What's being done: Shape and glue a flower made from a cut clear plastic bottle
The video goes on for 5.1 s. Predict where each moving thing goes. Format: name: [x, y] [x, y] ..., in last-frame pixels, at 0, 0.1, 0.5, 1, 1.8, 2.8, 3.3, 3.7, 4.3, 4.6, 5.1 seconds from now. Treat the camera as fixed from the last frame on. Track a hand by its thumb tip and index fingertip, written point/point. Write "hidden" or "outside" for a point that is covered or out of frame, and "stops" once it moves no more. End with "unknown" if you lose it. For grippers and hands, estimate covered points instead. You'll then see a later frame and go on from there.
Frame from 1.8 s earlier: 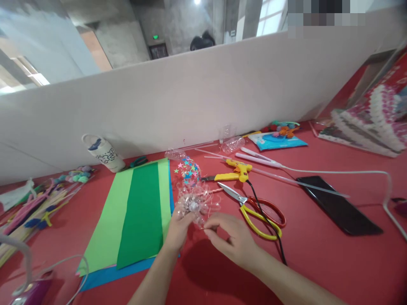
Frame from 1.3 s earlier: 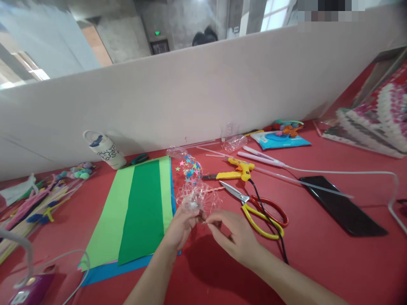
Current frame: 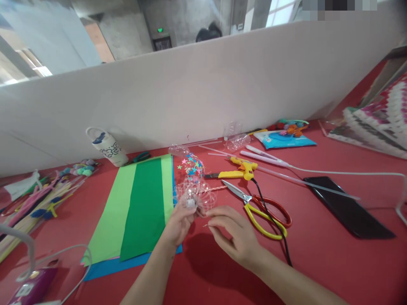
clear plastic bottle flower with thin wire: [194, 200] [194, 199] [201, 203] [203, 202] stops
left hand: [197, 209]/[197, 204] [197, 206]/[198, 203] [205, 208]/[204, 202] [204, 208]/[208, 204] [210, 209]/[210, 203] [210, 211]/[205, 197] [211, 210]/[203, 195] [207, 212]/[205, 197] [209, 211]/[203, 196] stops
right hand: [215, 226]/[209, 227] [213, 226]/[207, 226] [214, 218]/[207, 216] [218, 217]/[208, 211] [218, 210]/[212, 210] [218, 211]/[211, 211] [218, 210]/[211, 208] [220, 210]/[212, 210] stops

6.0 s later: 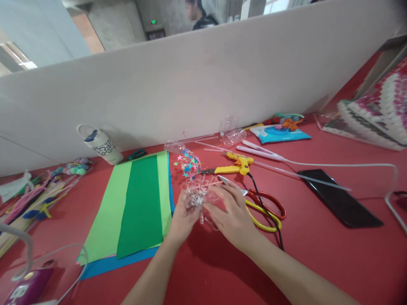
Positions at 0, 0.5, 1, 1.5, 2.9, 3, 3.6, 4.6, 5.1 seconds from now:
left hand: [204, 206]/[198, 195] [202, 216]/[197, 190] [203, 207]/[199, 191] [200, 204]/[197, 190] [202, 206]/[199, 193] [202, 206]/[199, 192] [199, 207]/[197, 194] [201, 207]/[203, 195] [204, 206]/[204, 196]
right hand: [212, 205]/[205, 205] [213, 206]/[205, 205] [211, 207]/[204, 206] [214, 207]/[206, 207] [212, 211]/[204, 212] [212, 211]/[204, 212] [227, 188]/[223, 190] [218, 202]/[218, 203] [221, 200]/[222, 190]

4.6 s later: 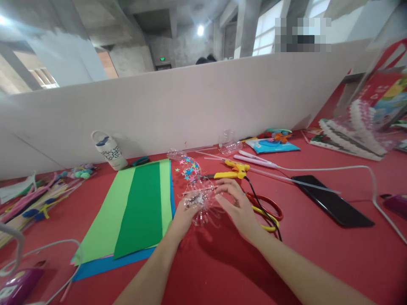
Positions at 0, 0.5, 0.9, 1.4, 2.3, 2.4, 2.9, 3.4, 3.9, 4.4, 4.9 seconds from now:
clear plastic bottle flower with thin wire: [201, 202] [203, 201] [204, 204] [208, 208] [205, 204] stops
left hand: [202, 205]/[203, 194] [205, 202]/[204, 195] [206, 205]/[204, 199] [209, 208]/[211, 204] [206, 207]/[207, 200] [205, 205]/[207, 200] [202, 205]/[204, 195] [203, 206]/[204, 194] [207, 206]/[209, 197] [207, 205]/[208, 195] [204, 205]/[205, 195]
right hand: [218, 196]/[218, 197] [220, 195]/[221, 186] [225, 195]/[219, 197] [219, 198]/[214, 197] [225, 205]/[220, 202] [218, 211]/[211, 210] [217, 207]/[210, 206] [214, 207]/[209, 208] stops

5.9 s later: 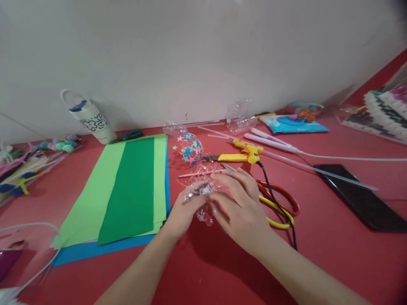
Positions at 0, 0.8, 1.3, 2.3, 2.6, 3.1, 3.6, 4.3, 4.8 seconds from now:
right hand: [215, 198]/[208, 199] [221, 189]/[215, 192] [220, 189]/[216, 195] [220, 193]/[214, 196] [226, 194]/[219, 190] [219, 200]/[215, 200] [218, 197]/[215, 200] [219, 196]/[216, 197] [220, 195]/[218, 200]

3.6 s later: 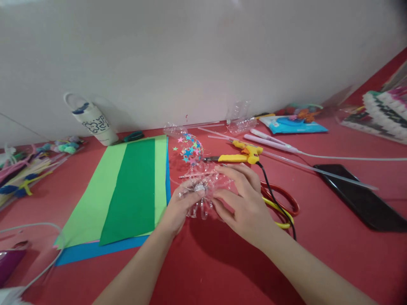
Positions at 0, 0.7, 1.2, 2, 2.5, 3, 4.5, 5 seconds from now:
clear plastic bottle flower with thin wire: [202, 191] [203, 191] [204, 192] [204, 191] [206, 193] [211, 202] [215, 216] [216, 215]
left hand: [206, 190]/[206, 186] [209, 192]/[208, 187] [210, 193]/[208, 182] [205, 191]/[205, 192] [208, 194]/[209, 198] [212, 201]/[213, 190] [217, 216]/[220, 210] [218, 215]/[223, 201]
right hand: [219, 197]/[215, 200] [219, 196]/[216, 197] [220, 195]/[219, 200] [216, 197]/[214, 200] [215, 199]/[211, 199] [229, 185]/[221, 187] [220, 200]/[218, 204] [226, 197]/[224, 199]

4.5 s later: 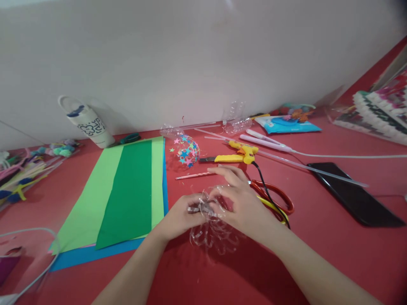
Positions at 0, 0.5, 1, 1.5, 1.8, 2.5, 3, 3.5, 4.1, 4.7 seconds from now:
clear plastic bottle flower with thin wire: [211, 217] [212, 216] [212, 215] [209, 215] [208, 215] [209, 222] [208, 223] [210, 220] [211, 221] [209, 203]
left hand: [213, 217]/[216, 211] [214, 215]/[218, 201] [209, 216]/[215, 208] [207, 213]/[213, 203] [205, 212]/[212, 204] [207, 218]/[216, 211] [205, 220]/[212, 214] [207, 218]/[215, 211] [208, 219]/[212, 215] [206, 209]/[210, 191]
right hand: [215, 201]/[213, 204] [221, 197]/[219, 200] [224, 195]/[226, 202] [224, 192]/[228, 196] [218, 194]/[220, 198] [220, 193]/[211, 196] [216, 199]/[212, 204] [215, 203]/[216, 209] [216, 203]/[220, 211] [227, 181]/[219, 176]

